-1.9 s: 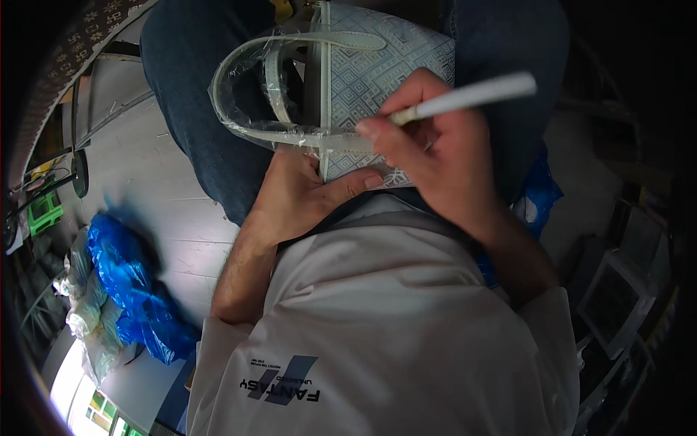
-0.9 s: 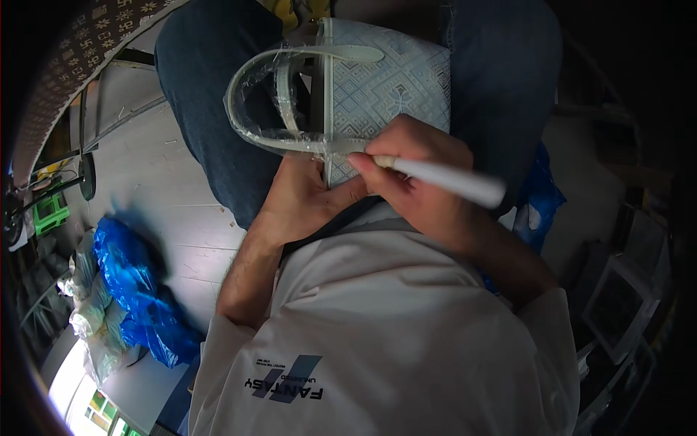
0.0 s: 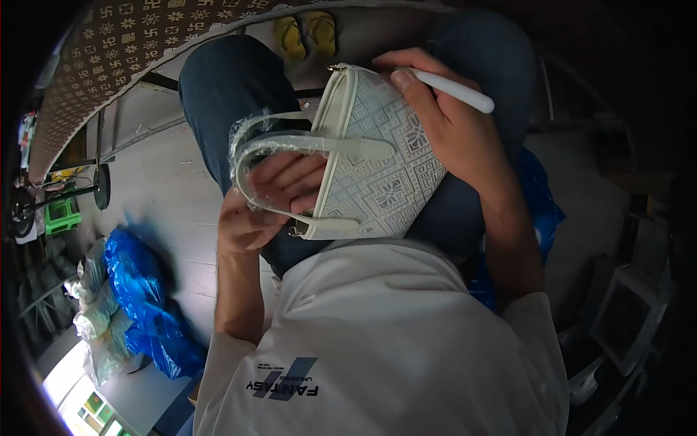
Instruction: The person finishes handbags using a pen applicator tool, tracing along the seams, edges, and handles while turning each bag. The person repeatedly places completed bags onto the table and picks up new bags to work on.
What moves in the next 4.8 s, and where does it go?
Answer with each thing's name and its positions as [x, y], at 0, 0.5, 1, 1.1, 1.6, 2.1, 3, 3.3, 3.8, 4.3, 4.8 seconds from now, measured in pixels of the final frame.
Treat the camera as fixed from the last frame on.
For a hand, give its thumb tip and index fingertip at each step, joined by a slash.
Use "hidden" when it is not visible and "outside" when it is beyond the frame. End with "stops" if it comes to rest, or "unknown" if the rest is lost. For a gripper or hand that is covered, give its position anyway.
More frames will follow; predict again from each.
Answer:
white pen applicator tool: [441, 84] [428, 82] [455, 99] [444, 95] [441, 84] [442, 81] [438, 97] [424, 146] [523, 164] [462, 160] [438, 91]
white patterned handbag: [376, 158] [382, 164] [370, 154] [367, 151] [371, 151] [373, 152] [365, 150] [372, 151] [440, 178] [388, 138] [376, 139]
left hand: [265, 237]/[307, 155] [322, 195]/[340, 126] [323, 118]/[342, 137] [324, 118]/[343, 135] [336, 124]/[350, 130] [336, 126]/[350, 141] [332, 121]/[349, 138] [331, 117]/[347, 133] [251, 268]/[379, 171] [392, 163]/[393, 153] [387, 161]/[392, 149]
right hand: [389, 81]/[382, 68] [393, 77]/[379, 67] [393, 118]/[388, 112] [383, 116]/[383, 109] [383, 105]/[388, 104] [386, 104]/[390, 108] [377, 122]/[378, 118] [356, 136]/[373, 133] [431, 232]/[434, 104] [408, 175]/[401, 98] [377, 123]/[382, 114]

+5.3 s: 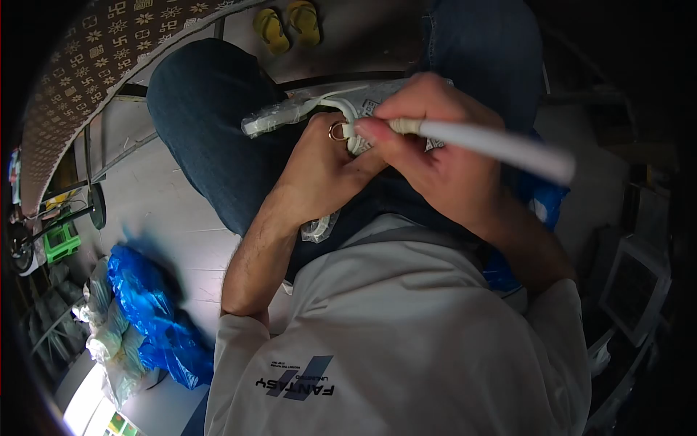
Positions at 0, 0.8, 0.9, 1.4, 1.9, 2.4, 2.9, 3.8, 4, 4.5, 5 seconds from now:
white pen applicator tool: [468, 135] [464, 97] [452, 63] [448, 61] [455, 65] [449, 66] [465, 169] [495, 33] [482, 38] [494, 73] [502, 80]
white patterned handbag: [387, 120] [383, 121] [386, 124] [386, 123] [386, 124] [388, 125] [387, 115] [404, 139] [402, 153] [411, 162] [414, 162]
left hand: [395, 152]/[389, 150] [401, 140]/[389, 143] [405, 146]/[393, 150] [398, 149]/[394, 131] [400, 148]/[391, 149] [401, 152]/[394, 146] [401, 155]/[389, 151] [418, 159]/[394, 147] [423, 183]/[406, 159] [427, 200]/[416, 164] [420, 189]/[397, 167]
right hand: [369, 123]/[386, 113] [368, 120]/[386, 107] [376, 120]/[394, 105] [380, 109]/[389, 107] [384, 116]/[393, 103] [381, 126]/[393, 114] [372, 134]/[392, 134] [409, 78]/[418, 87] [395, 94]/[407, 108] [423, 119]/[434, 119] [418, 142]/[432, 134]

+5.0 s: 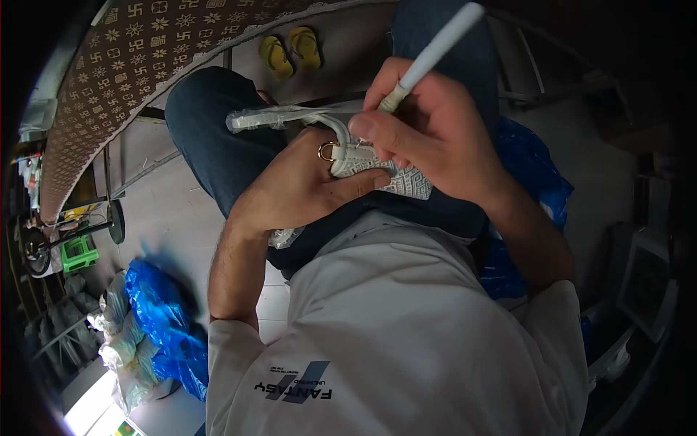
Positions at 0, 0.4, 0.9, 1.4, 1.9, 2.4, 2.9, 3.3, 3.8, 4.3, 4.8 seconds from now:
white pen applicator tool: [419, 69] [438, 137] [405, 115] [382, 115] [378, 106] [381, 116] [382, 118] [385, 109] [384, 112] [388, 160] [410, 87]
white patterned handbag: [377, 156] [357, 162] [353, 141] [347, 142] [349, 138] [349, 143] [347, 143] [345, 143] [346, 142] [350, 140] [351, 138]
left hand: [382, 176]/[365, 163] [360, 196]/[353, 159] [348, 184]/[347, 159] [355, 194]/[348, 158] [356, 198]/[352, 163] [356, 194]/[352, 154] [352, 194]/[349, 156] [356, 195]/[353, 155] [356, 195]/[351, 160] [354, 196]/[350, 155] [335, 201]/[333, 198]
right hand: [355, 130]/[370, 125] [392, 178]/[385, 172] [358, 141]/[363, 135] [337, 146]/[347, 140] [340, 147]/[353, 141] [338, 157]/[351, 154] [332, 158]/[350, 152] [337, 149]/[351, 143] [333, 150]/[350, 143] [329, 161]/[342, 156] [372, 68]/[362, 39]

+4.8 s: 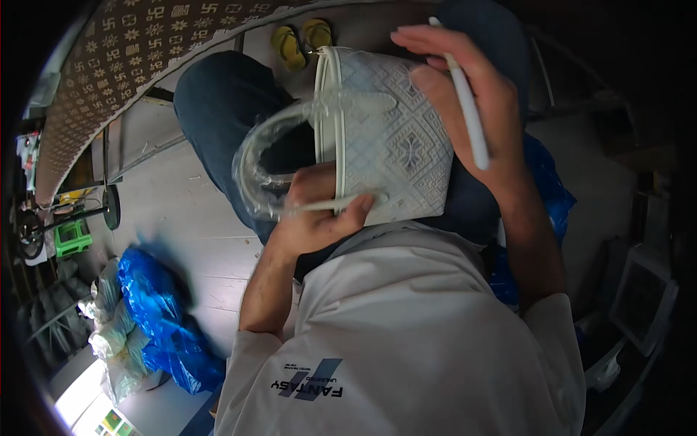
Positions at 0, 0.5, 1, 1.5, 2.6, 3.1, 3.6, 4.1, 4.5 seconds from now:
white pen applicator tool: [464, 94] [477, 117] [410, 113] [468, 78] [438, 84] [428, 77] [429, 68] [434, 86] [460, 91]
white patterned handbag: [386, 136] [376, 140] [371, 140] [376, 137] [375, 146] stops
left hand: [364, 200]/[361, 197] [335, 147]/[352, 156] [340, 147]/[360, 155] [341, 146]/[357, 169] [314, 106]/[350, 112] [320, 118]/[351, 114] [331, 111]/[363, 113] [348, 140]/[351, 102] [372, 139]/[380, 134]
right hand: [430, 68]/[418, 38] [425, 104]/[404, 69] [368, 149]/[372, 143] [423, 80]/[402, 76] [382, 106]/[378, 96] [376, 105]/[387, 100] [379, 107]/[387, 103] [383, 112]/[387, 115] [403, 112]/[399, 102]

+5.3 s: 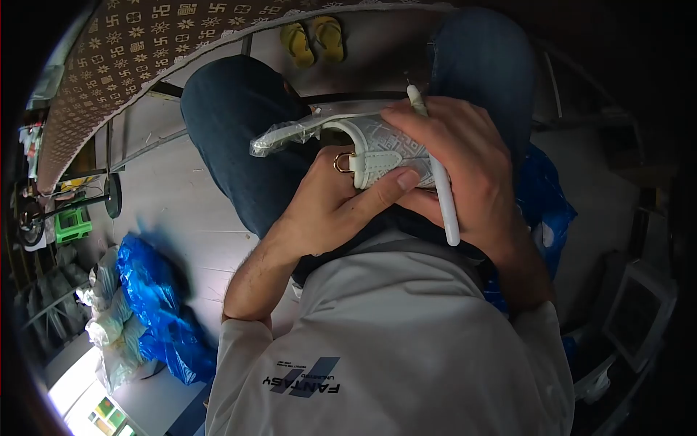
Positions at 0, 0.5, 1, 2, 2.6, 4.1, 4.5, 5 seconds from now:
white pen applicator tool: [438, 166] [466, 238] [474, 175] [536, 180] [560, 245] [544, 165] [525, 161] [531, 170]
white patterned handbag: [397, 153] [389, 192] [390, 169] [415, 195] [406, 197] hidden hidden hidden
left hand: [409, 175]/[415, 173] [398, 255]/[402, 222] [380, 255]/[392, 214] [379, 289]/[384, 268] [321, 171]/[366, 156] unknown
right hand: [399, 178]/[396, 118] [431, 265]/[415, 215] [437, 176]/[401, 159] [499, 183]/[511, 91] [508, 271]/[595, 115] [543, 140]/[542, 117] [519, 133]/[523, 114] [513, 143]/[528, 128]

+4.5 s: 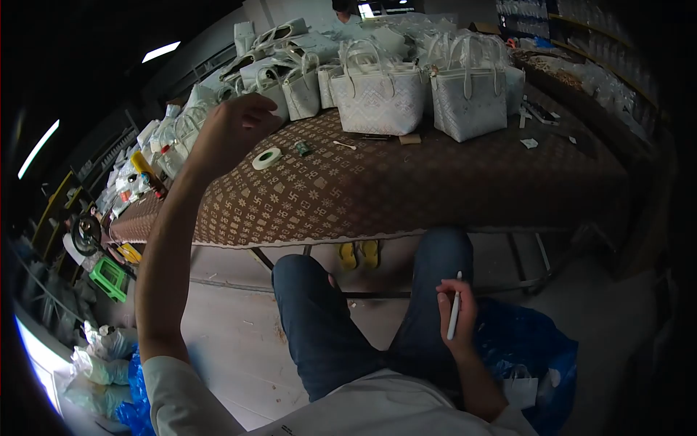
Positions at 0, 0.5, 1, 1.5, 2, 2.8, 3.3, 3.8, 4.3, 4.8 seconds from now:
white pen applicator tool: [454, 307] [456, 312] [467, 299] [405, 136] hidden hidden hidden hidden [398, 152] [398, 152]
white patterned handbag: [378, 102] [382, 101] [312, 182] [366, 337] [372, 336] [377, 345] [391, 345] [395, 351] [393, 366] [372, 356]
left hand: [275, 122]/[272, 107] [356, 90]/[349, 92] [244, 200]/[209, 163] [340, 350]/[325, 322] [350, 346]/[333, 316] [367, 366]/[354, 326] [382, 378]/[377, 318] [390, 380]/[403, 315] [373, 313]/[363, 298] [334, 328]/[329, 297]
right hand: [444, 293]/[445, 282] [443, 299]/[447, 288] [446, 284]/[449, 266] [404, 131]/[397, 123] [404, 311]/[399, 312] [413, 361]/[407, 335] [414, 362]/[410, 318] [421, 356]/[410, 347] [420, 336]/[406, 326] [410, 338]/[392, 332]

